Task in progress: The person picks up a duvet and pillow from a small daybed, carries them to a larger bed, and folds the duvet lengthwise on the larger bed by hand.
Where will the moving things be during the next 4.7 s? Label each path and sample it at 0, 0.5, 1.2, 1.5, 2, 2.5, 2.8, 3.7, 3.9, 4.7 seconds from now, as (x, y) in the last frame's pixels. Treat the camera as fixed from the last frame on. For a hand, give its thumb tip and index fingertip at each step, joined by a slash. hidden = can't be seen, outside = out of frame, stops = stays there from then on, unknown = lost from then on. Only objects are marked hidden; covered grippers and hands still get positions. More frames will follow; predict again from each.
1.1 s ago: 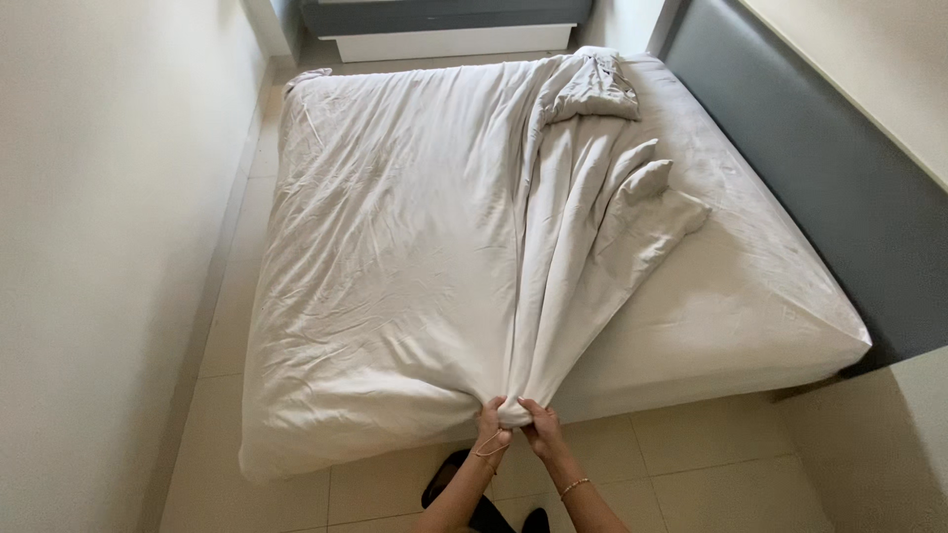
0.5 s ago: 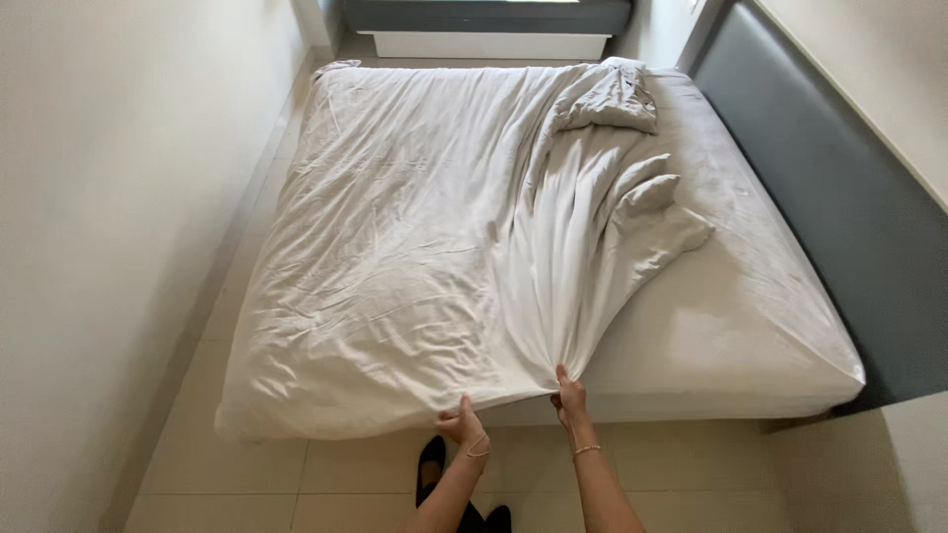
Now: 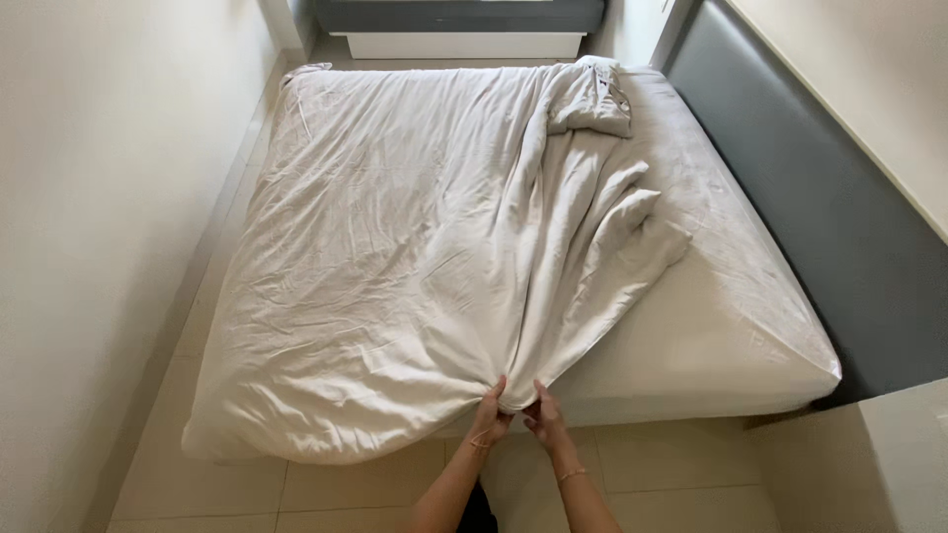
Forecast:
light grey duvet: (430, 240) (395, 275) (390, 292) (341, 278) (336, 284) (308, 325) (260, 307) (224, 321) (199, 309) (203, 302)
left hand: (503, 379)/(515, 381) (495, 420)/(509, 423) (477, 453)/(486, 450) (454, 436)/(468, 437) (484, 438)/(489, 435) (451, 482)/(451, 488) (486, 444)/(492, 445) (529, 474)/(499, 419) (510, 442)/(497, 417) (471, 472)/(473, 470)
right hand: (534, 376)/(532, 389) (567, 386)/(560, 396) (555, 389)/(542, 393) (537, 397)/(534, 418) (527, 423)/(504, 429) (551, 448)/(546, 453) (524, 450)/(514, 460) (503, 454)/(507, 457) (486, 455)/(488, 451) (520, 417)/(523, 420)

